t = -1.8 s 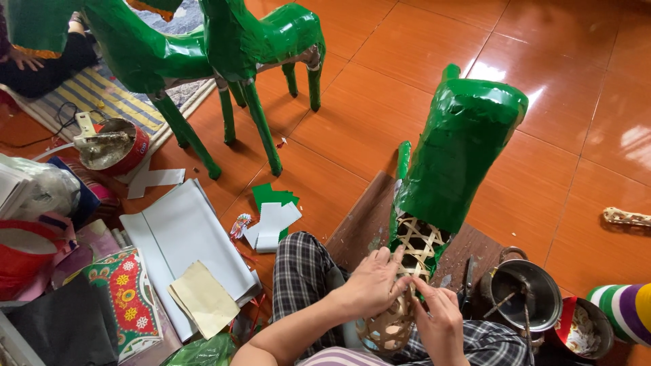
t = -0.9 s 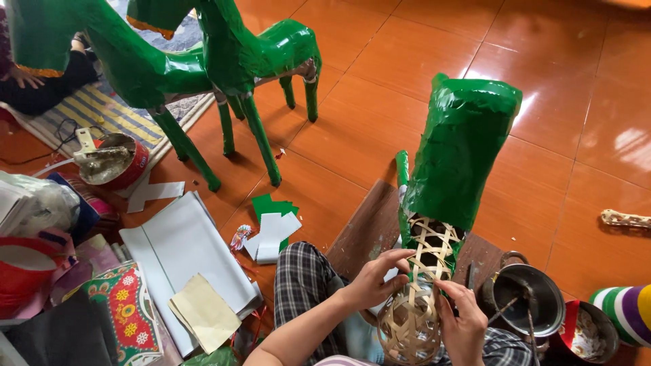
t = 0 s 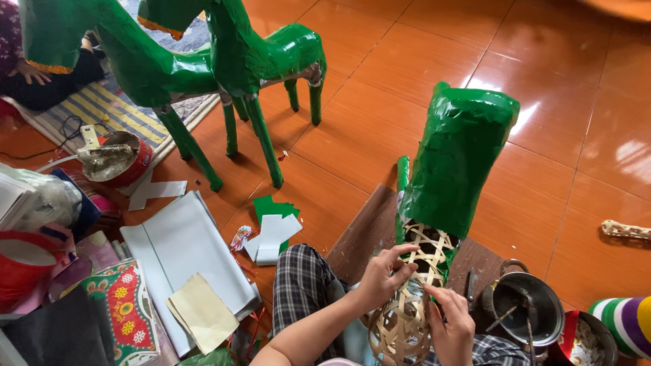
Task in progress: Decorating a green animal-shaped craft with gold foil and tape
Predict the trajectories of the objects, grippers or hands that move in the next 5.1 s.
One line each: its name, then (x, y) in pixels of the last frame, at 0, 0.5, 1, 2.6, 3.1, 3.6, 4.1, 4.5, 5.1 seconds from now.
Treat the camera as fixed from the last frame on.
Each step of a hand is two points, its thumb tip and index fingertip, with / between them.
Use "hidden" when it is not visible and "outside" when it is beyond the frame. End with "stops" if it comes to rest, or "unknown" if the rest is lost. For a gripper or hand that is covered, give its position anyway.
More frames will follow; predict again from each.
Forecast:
green paper horse with bare woven bamboo head: (448, 191) (447, 190) (443, 187) hidden hidden (486, 175) (497, 185) (498, 178) (497, 177)
left hand: (416, 266)/(419, 249) (405, 259)/(408, 240) (348, 245)/(347, 229) (362, 286)/(366, 281) (381, 235)/(378, 200) (402, 220)/(403, 200) (410, 229)/(410, 213) (412, 226)/(412, 211) (399, 241)/(394, 210)

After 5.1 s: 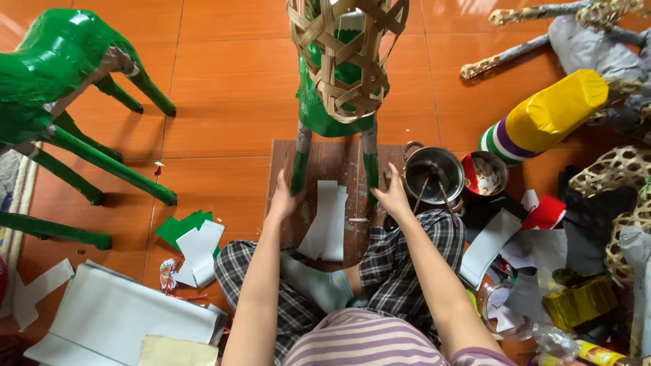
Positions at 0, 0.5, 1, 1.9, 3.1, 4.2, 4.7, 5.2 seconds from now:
white-backed paper strip with zigzag edge: (325, 221) (325, 221) (325, 221) (333, 216) (328, 222) (346, 218) stops
thin glue stick applicator: (420, 195) (420, 195) (426, 198) (434, 202) (432, 202) (432, 270) (349, 226) (349, 241)
left hand: (304, 193)/(283, 168) (303, 235)/(302, 231) (322, 232)/(321, 227) (331, 242)/(319, 230) (329, 241)/(331, 242) (337, 237)/(338, 227) (336, 240)/(331, 229) (343, 238)/(338, 240)
right hand: (370, 189)/(388, 161) (395, 190)/(399, 196) (402, 201)/(404, 196) (440, 211)/(439, 202) (446, 199)/(451, 198) (438, 256)/(433, 252) (363, 237)/(362, 234) (368, 258)/(365, 247)

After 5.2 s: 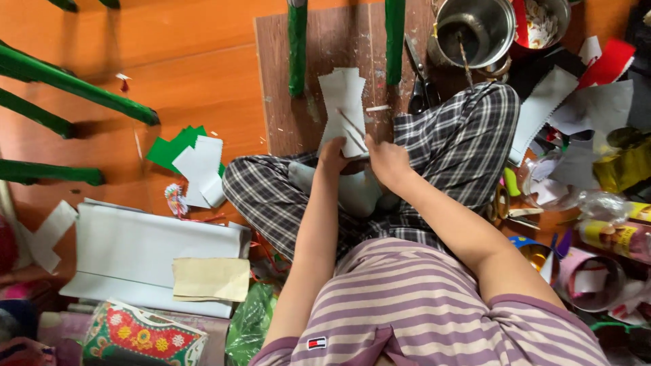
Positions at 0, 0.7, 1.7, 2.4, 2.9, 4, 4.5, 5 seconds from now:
white-backed paper strip with zigzag edge: (344, 112) (341, 110) (339, 114) (340, 121) (341, 117) (335, 114) (335, 114) (368, 130)
thin glue stick applicator: (352, 126) (375, 162) (341, 86) (347, 120) (440, 89) (455, 63) (449, 78) (471, 76)
left hand: (344, 134)/(339, 139) (344, 125)/(337, 129) (335, 129)/(335, 130) (341, 134)/(341, 119) (338, 141)/(341, 132) (334, 139)/(336, 121) (338, 127)/(332, 106) (343, 159)/(347, 128)
right hand: (376, 149)/(371, 137) (402, 189)/(394, 181) (363, 117)/(357, 106) (374, 126)/(366, 116) (445, 93)/(447, 86) (466, 60)/(471, 49) (459, 70)/(457, 58) (394, 69)/(364, 81)

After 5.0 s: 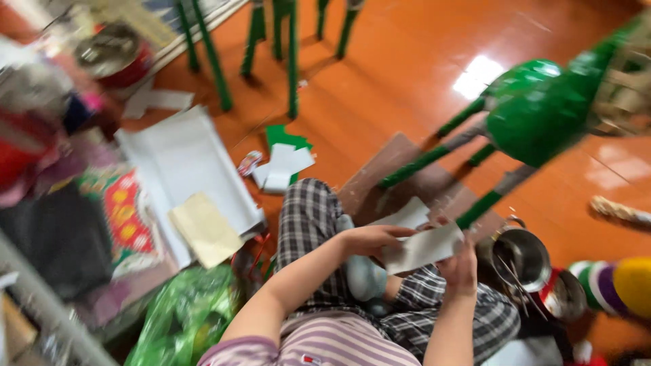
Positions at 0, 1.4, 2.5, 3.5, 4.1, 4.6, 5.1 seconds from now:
green paper horse with bare woven bamboo head: (539, 114) (539, 114) (539, 114) (539, 114) (539, 114) (541, 120) (558, 114)
white-backed paper strip with zigzag edge: (424, 248) (438, 194) (462, 187) (540, 104) (636, 96) outside outside
left hand: (400, 247)/(414, 234) (433, 194)/(443, 215) (447, 175)/(460, 196) (529, 97)/(531, 98) (584, 60)/(591, 60) (589, 57)/(597, 54) (593, 51)/(592, 53)
right hand: (469, 233)/(444, 222) (483, 210)/(438, 204) (512, 202)/(470, 183) (596, 106)/(590, 79) outside/(647, 88) outside outside

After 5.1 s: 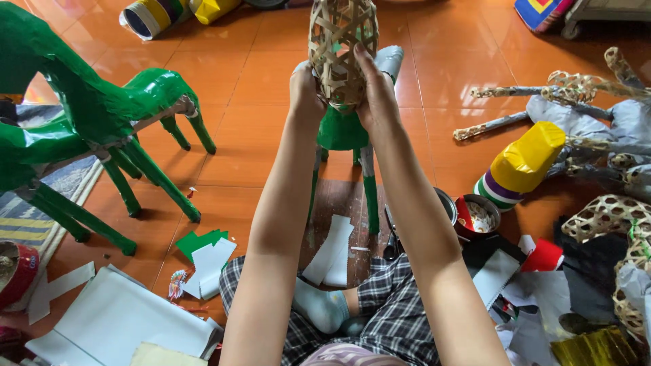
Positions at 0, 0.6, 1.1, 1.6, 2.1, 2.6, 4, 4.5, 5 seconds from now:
green paper horse with bare woven bamboo head: (344, 107) (340, 114) (336, 120) (341, 126) (348, 123) (347, 125) (341, 128) hidden hidden
white-backed paper strip with zigzag edge: (387, 63) (386, 81) (379, 103) (383, 107) (396, 90) (395, 75) hidden hidden hidden
left hand: (321, 65)/(319, 67) (323, 39)/(345, 42) (312, 67)/(319, 58) (334, 76)/(314, 39) (340, 79)/(324, 43) (340, 80)/(325, 44) (309, 70)/(307, 32) (328, 60)/(313, 20) (312, 173)/(306, 166)
right hand: (357, 46)/(379, 48) (353, 74)/(344, 69) (342, 105)/(339, 120) (394, 104)/(382, 90) (405, 92)/(388, 88) (378, 73)/(389, 50) (386, 64)/(390, 23) unknown

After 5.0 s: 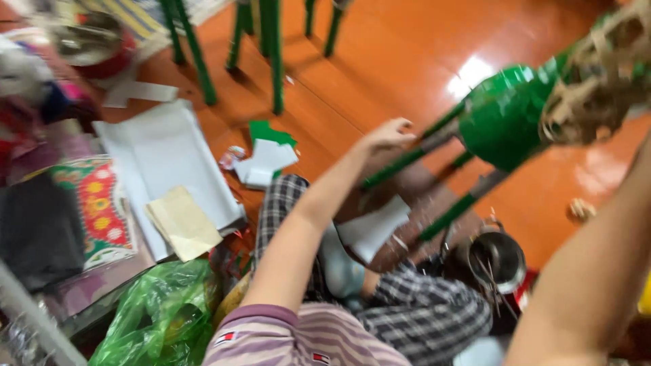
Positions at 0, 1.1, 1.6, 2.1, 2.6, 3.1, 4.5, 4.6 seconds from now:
green paper horse with bare woven bamboo head: hidden (523, 131) (525, 129) (525, 129) (525, 129) (525, 129) (554, 113) (555, 115)
left hand: (417, 137)/(413, 124) (409, 182)/(411, 163) (390, 198)/(389, 173) (362, 235)/(357, 222) (362, 232)/(364, 224) (368, 225)/(363, 219) (576, 130)/(589, 131) (579, 135)/(592, 131)

